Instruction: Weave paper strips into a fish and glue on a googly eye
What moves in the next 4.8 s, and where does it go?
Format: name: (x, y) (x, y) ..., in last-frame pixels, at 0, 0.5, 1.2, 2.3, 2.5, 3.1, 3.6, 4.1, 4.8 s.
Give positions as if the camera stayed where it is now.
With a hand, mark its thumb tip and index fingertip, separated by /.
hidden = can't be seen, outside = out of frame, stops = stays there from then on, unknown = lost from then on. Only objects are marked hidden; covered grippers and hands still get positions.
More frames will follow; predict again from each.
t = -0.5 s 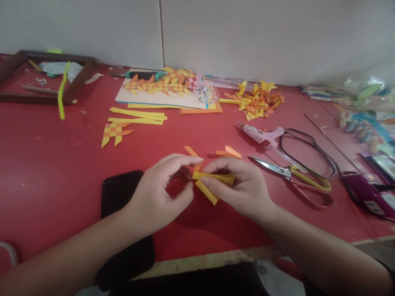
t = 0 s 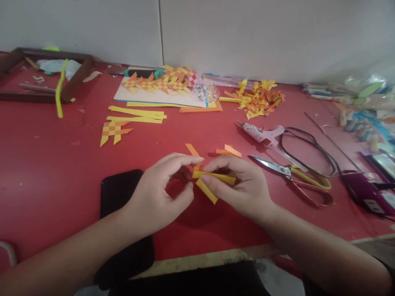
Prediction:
left hand: (188, 184)/(202, 163) (194, 182)/(202, 162) (194, 177)/(198, 159) (192, 176)/(198, 160) (192, 177)/(198, 160) (192, 177)/(198, 161) (193, 176)/(197, 161) (194, 176)/(198, 160) (195, 175)/(193, 163)
right hand: (204, 177)/(205, 174) (205, 175)/(205, 174) (205, 174)/(199, 173) (205, 175)/(211, 154) stops

